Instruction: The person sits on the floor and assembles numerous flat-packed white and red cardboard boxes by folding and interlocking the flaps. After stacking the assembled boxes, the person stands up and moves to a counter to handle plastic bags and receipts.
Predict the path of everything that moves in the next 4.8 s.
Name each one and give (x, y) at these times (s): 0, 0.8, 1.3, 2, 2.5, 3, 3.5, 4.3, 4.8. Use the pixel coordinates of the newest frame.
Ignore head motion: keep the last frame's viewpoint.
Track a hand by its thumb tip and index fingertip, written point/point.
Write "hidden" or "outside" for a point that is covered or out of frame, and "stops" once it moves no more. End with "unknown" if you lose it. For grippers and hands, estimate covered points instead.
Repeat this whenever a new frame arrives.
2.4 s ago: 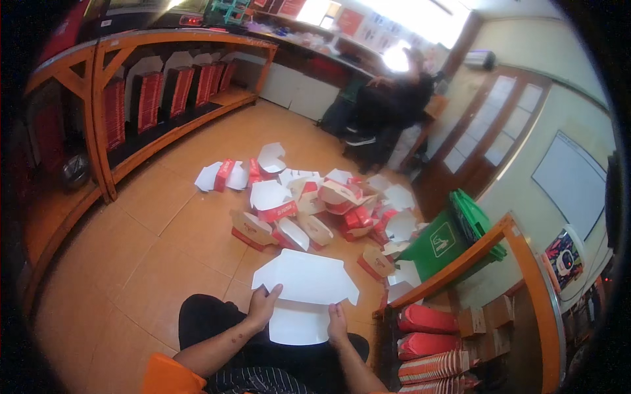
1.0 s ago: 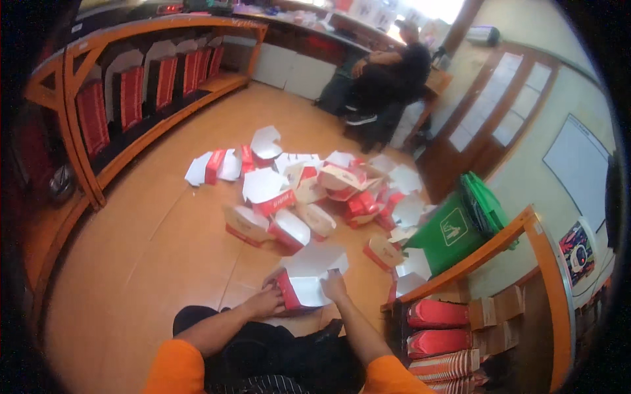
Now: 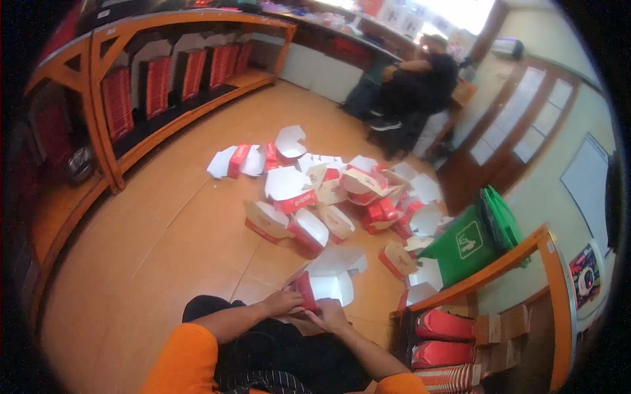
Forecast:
red and white cardboard box: (326, 281) (330, 288) (331, 289) (318, 288) (307, 288) stops
left hand: (304, 310)/(307, 304) (299, 310)/(305, 300) (299, 300)/(303, 292) (295, 286)/(294, 277) (287, 274)/(285, 277) (285, 273)/(283, 276) (286, 274)/(283, 276) (291, 279)/(284, 274) (292, 284)/(284, 273)
right hand: (309, 312)/(314, 308) (306, 289)/(310, 292) (313, 289)/(314, 293) (339, 296)/(339, 299) (333, 294)/(334, 298) (332, 293)/(333, 294) (334, 294)/(334, 298) (334, 293)/(336, 293) (324, 297)/(331, 290)

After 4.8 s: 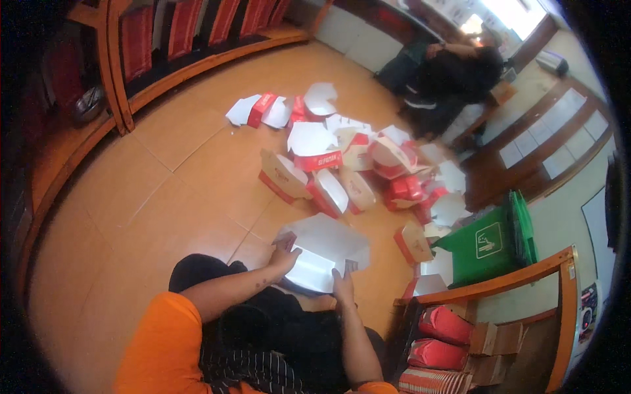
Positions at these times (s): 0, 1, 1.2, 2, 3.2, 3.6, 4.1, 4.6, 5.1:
red and white cardboard box: (317, 256) (324, 255) (337, 259) (318, 245) (431, 368) stops
red and white cardboard box: (284, 177) (284, 177) (284, 177) (284, 177) (316, 174) (296, 248) (282, 307) (289, 322) (300, 287)
left hand: (301, 251)/(293, 237) (295, 250)/(287, 234) (304, 255)/(292, 239) (302, 257)/(292, 237) (278, 245)/(264, 215) (261, 243)/(232, 208) (258, 282)/(259, 266) (270, 295)/(273, 296) (281, 271)/(277, 264)
right hand: (332, 270)/(341, 264) (328, 268)/(336, 258) (333, 272)/(343, 262) (370, 245)/(380, 241) (337, 203)/(335, 191) (308, 273)/(310, 256) (319, 311)/(326, 288) (332, 315)/(319, 300) (327, 291)/(331, 284)

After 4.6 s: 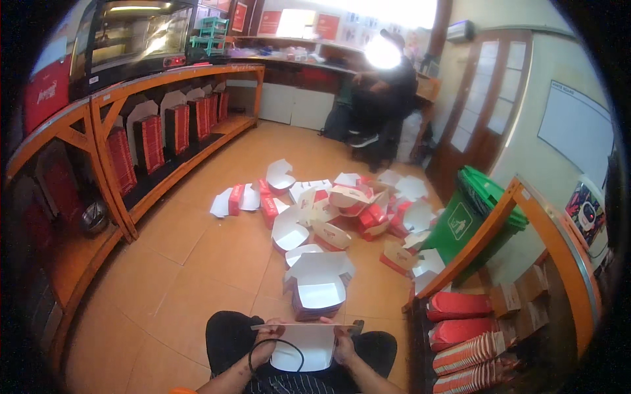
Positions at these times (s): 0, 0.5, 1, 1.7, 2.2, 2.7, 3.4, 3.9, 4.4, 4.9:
red and white cardboard box: (304, 344) (305, 318) (310, 305) (367, 276) (324, 273) (324, 276) (324, 276) (326, 279) (322, 277) (322, 283)
left hand: (282, 327)/(286, 329) (285, 309)/(282, 307) (286, 299)/(284, 294) (290, 317)/(294, 307) (300, 316)/(303, 311) (306, 312)/(301, 309) (312, 312)/(311, 309) (310, 305)/(311, 301) (300, 305)/(305, 298) (297, 305)/(302, 299)
right hand: (336, 328)/(324, 323) (328, 315)/(332, 311) (331, 304)/(333, 300) (361, 282)/(362, 279) (337, 284)/(340, 274) (344, 287)/(345, 275) (323, 292)/(325, 289) (313, 292)/(317, 296) (305, 293)/(314, 299) (304, 295)/(310, 302)

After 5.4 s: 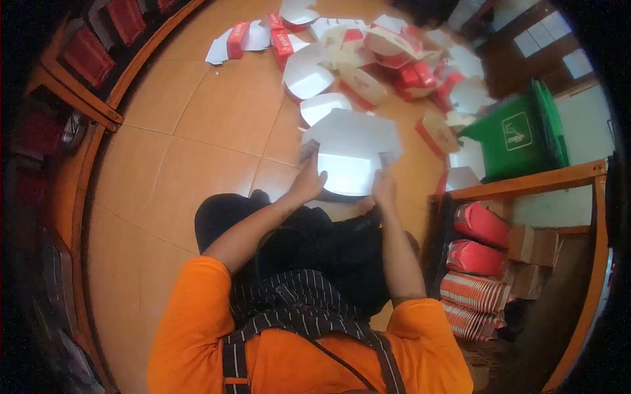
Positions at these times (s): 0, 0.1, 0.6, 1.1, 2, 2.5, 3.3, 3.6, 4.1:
red and white cardboard box: (437, 134) (437, 134) (437, 134) (436, 130) (332, 218) (326, 231) (329, 198) (414, 165) (343, 144)
left hand: (328, 169)/(320, 150) (322, 169)/(315, 153) (300, 158)/(289, 155) (292, 166)/(290, 166) (287, 207)/(272, 175) (293, 220)/(292, 195) (296, 181)/(292, 175) (313, 185)/(314, 164) (312, 189)/(318, 182)
right hand: (377, 169)/(378, 172) (376, 169)/(376, 171) (401, 160)/(396, 165) (446, 131)/(450, 131) (383, 243)/(384, 218) (364, 216)/(357, 206) (358, 201)/(366, 186) (405, 175)/(407, 171) (368, 156)/(373, 144)

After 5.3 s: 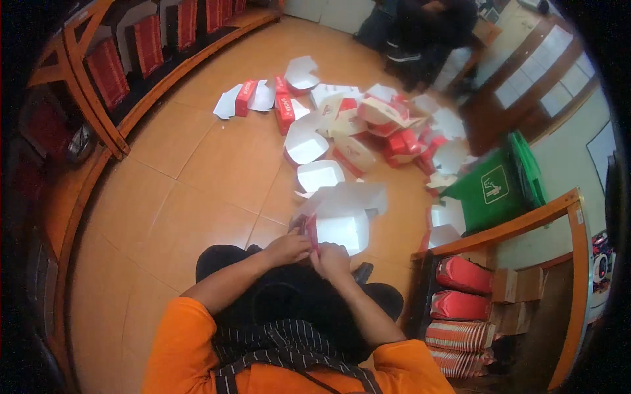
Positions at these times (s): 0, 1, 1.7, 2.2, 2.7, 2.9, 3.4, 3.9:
red and white cardboard box: (340, 219) (341, 227) (364, 217) (361, 210) stops
red and white cardboard box: (442, 235) (442, 235) (442, 235) (426, 223) (388, 249) (350, 270) (311, 279) (344, 256)
left hand: (310, 255)/(312, 247) (304, 238)/(303, 229) (305, 233)/(295, 219) (293, 235)/(289, 225) (360, 242)/(358, 199) (316, 243)/(311, 229) (282, 252)/(286, 250) (302, 243)/(301, 227)
right hand: (312, 250)/(319, 251) (354, 229)/(357, 230) (424, 214)/(428, 212) (433, 205)/(433, 202) (403, 253)/(404, 238) (377, 269)/(411, 253) (357, 260)/(344, 248) (362, 253)/(364, 249)

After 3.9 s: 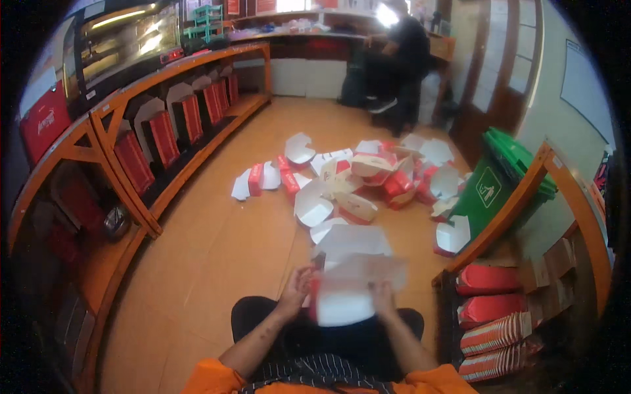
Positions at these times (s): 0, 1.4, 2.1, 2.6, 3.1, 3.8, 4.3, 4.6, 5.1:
red and white cardboard box: (353, 290) (349, 266) (352, 258) (351, 261) (345, 260) (345, 255) (334, 244) stops
red and white cardboard box: (355, 208) (355, 208) (355, 208) (355, 208) (355, 208) (355, 209) (407, 189) (350, 261) (329, 316)
left hand: (309, 281)/(308, 270) (329, 301)/(333, 296) (322, 288)/(327, 279) (330, 282)/(323, 275) (323, 278)/(314, 262) (320, 285)/(309, 276) (324, 275)/(304, 250) (327, 279)/(301, 250) (303, 306)/(306, 296)
right hand: (369, 285)/(372, 282) (370, 261)/(379, 255) (331, 274)/(337, 279) (383, 259)/(390, 254) (371, 274)/(373, 270) (363, 214)/(364, 211) (397, 226)/(401, 208) (353, 306)/(351, 285) (365, 300)/(358, 293)

